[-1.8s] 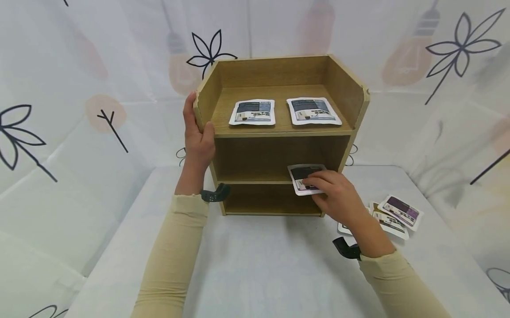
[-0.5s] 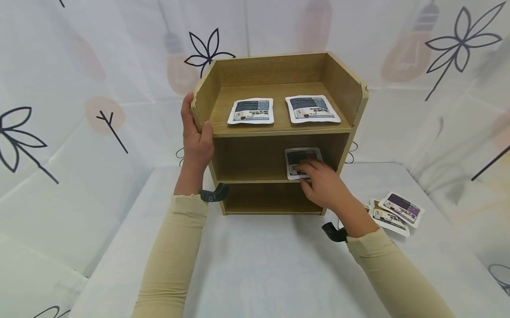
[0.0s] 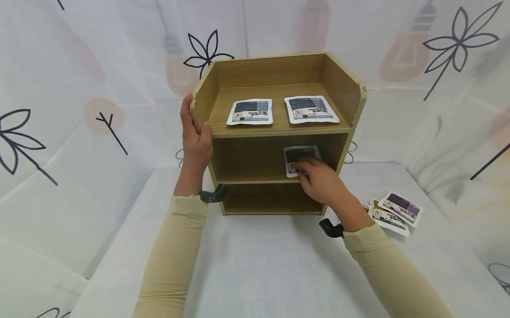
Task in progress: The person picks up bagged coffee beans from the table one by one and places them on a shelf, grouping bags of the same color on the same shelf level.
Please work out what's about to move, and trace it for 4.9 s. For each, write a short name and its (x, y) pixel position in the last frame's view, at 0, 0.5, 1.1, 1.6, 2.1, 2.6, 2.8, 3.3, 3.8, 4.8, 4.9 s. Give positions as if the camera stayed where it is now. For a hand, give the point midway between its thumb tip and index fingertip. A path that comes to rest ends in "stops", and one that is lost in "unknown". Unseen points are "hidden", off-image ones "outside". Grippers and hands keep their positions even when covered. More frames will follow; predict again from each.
right hand: (304, 171) (305, 170) (317, 179) (333, 185) (351, 190) (362, 197) (366, 199) (376, 200) (388, 202) (396, 208) (396, 209)

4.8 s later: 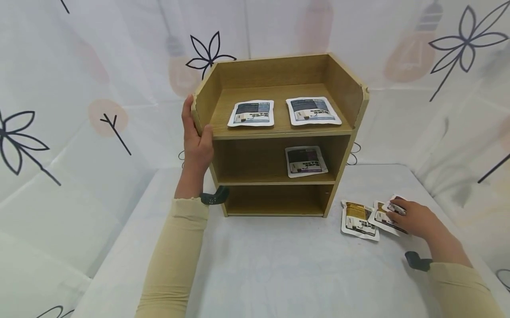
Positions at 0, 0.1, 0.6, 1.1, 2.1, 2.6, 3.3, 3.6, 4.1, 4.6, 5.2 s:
purple and white coffee bag: (400, 208) (400, 208) (397, 206) (401, 204) (393, 198) (380, 205) (352, 218) (338, 220) (303, 222) (272, 215) (258, 206)
right hand: (400, 211) (400, 212) (407, 214) (418, 206) (419, 197) (411, 197) (390, 205) (379, 207) (359, 208) (342, 202) (331, 193)

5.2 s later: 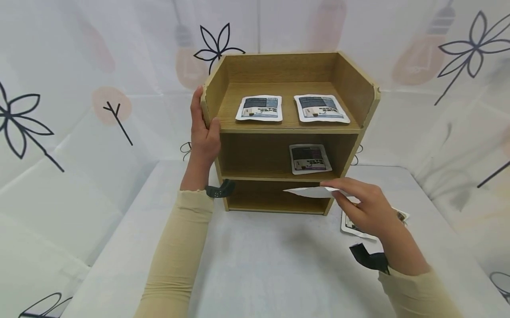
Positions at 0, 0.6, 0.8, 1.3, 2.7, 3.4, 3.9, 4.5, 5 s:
purple and white coffee bag: (312, 192) (301, 176) (297, 172) (283, 167) (264, 167) (261, 160) stops
right hand: (337, 191) (325, 175) (321, 172) (304, 171) (266, 180) (263, 172) (261, 170) (264, 176) (276, 183)

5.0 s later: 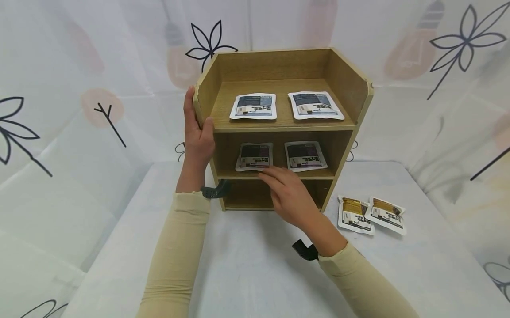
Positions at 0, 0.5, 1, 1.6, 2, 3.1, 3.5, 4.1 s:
right hand: (272, 182) (286, 187) (308, 195) (327, 197) (343, 199) (376, 207) (384, 212) (383, 217)

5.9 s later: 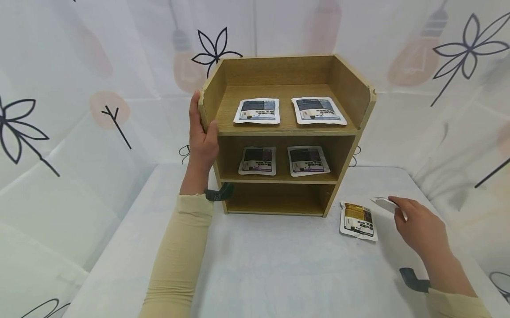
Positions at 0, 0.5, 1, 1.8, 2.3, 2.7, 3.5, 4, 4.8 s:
yellow and white coffee bag: (386, 205) (383, 204) (374, 209) (348, 214) (334, 219) (325, 220) (305, 213) (302, 209) (301, 210)
right hand: (403, 207) (401, 206) (390, 209) (362, 217) (348, 221) (338, 221) (322, 216) (316, 211) (313, 219)

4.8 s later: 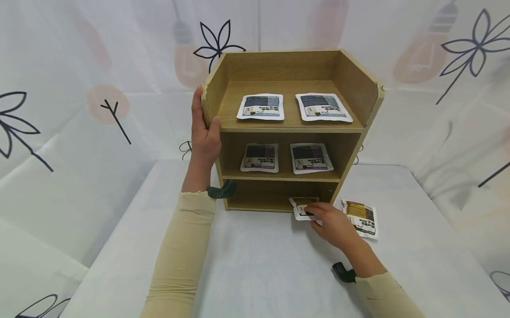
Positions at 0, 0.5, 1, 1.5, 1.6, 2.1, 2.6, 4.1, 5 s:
yellow and white coffee bag: (305, 208) (303, 204) (303, 197) stops
right hand: (315, 217) (312, 215) (310, 207) (311, 206) (311, 206) (309, 206) (312, 210) (336, 224) (353, 228)

